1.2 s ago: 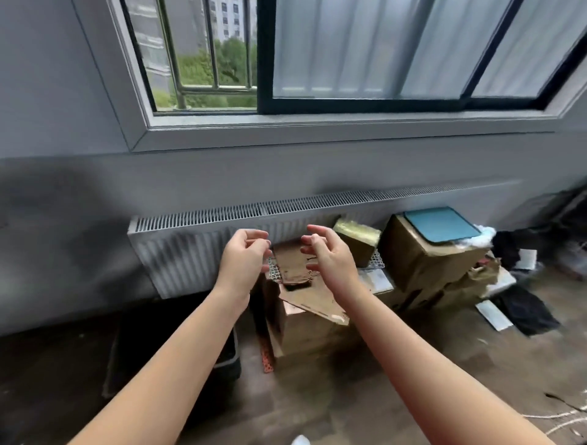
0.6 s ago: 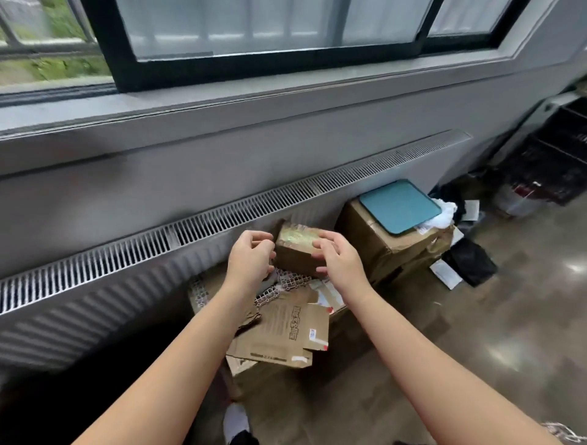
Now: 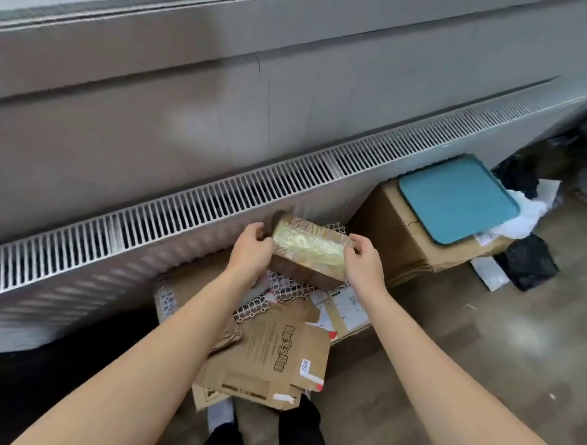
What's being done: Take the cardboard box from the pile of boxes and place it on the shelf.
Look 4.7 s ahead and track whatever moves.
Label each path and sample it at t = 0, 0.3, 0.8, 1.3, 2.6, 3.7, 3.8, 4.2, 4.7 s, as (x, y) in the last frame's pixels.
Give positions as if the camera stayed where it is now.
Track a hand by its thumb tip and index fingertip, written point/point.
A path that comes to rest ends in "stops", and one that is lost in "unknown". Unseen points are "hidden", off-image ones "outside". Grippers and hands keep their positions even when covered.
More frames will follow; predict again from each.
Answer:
small cardboard box with yellow tape: (309, 250) (305, 252) (284, 270) (139, 279) hidden hidden hidden hidden hidden
left hand: (268, 239)/(262, 221) (274, 245)/(257, 231) (254, 266)/(244, 267) (42, 311)/(33, 310) unknown
right hand: (350, 243)/(350, 232) (335, 240)/(345, 227) (306, 240)/(311, 235) (137, 242)/(151, 235) unknown

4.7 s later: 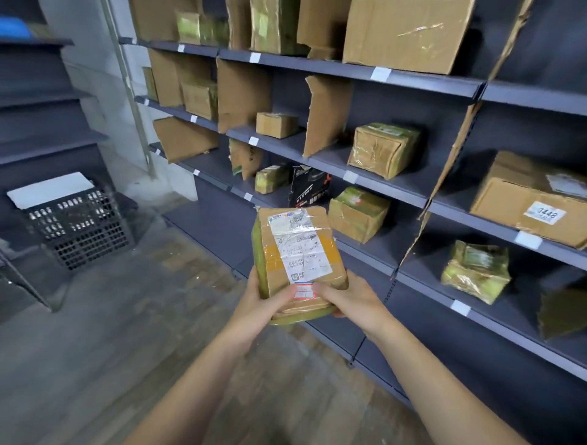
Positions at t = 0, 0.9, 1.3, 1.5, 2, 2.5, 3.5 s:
small cardboard box with yellow tape: (297, 262) (175, 169) (141, 152) (143, 149) (169, 144) (191, 151) (204, 147)
left hand: (299, 286)/(281, 261) (169, 172)/(168, 175) (136, 155)/(138, 156) (135, 148)/(140, 152) (163, 143)/(167, 147) (181, 146)/(186, 152) (190, 148)/(195, 151)
right hand: (311, 285)/(317, 274) (181, 173)/(189, 175) (141, 151)/(153, 159) (144, 149)/(155, 157) (171, 145)/(177, 150) (192, 153)/(198, 159) (207, 154)/(212, 156)

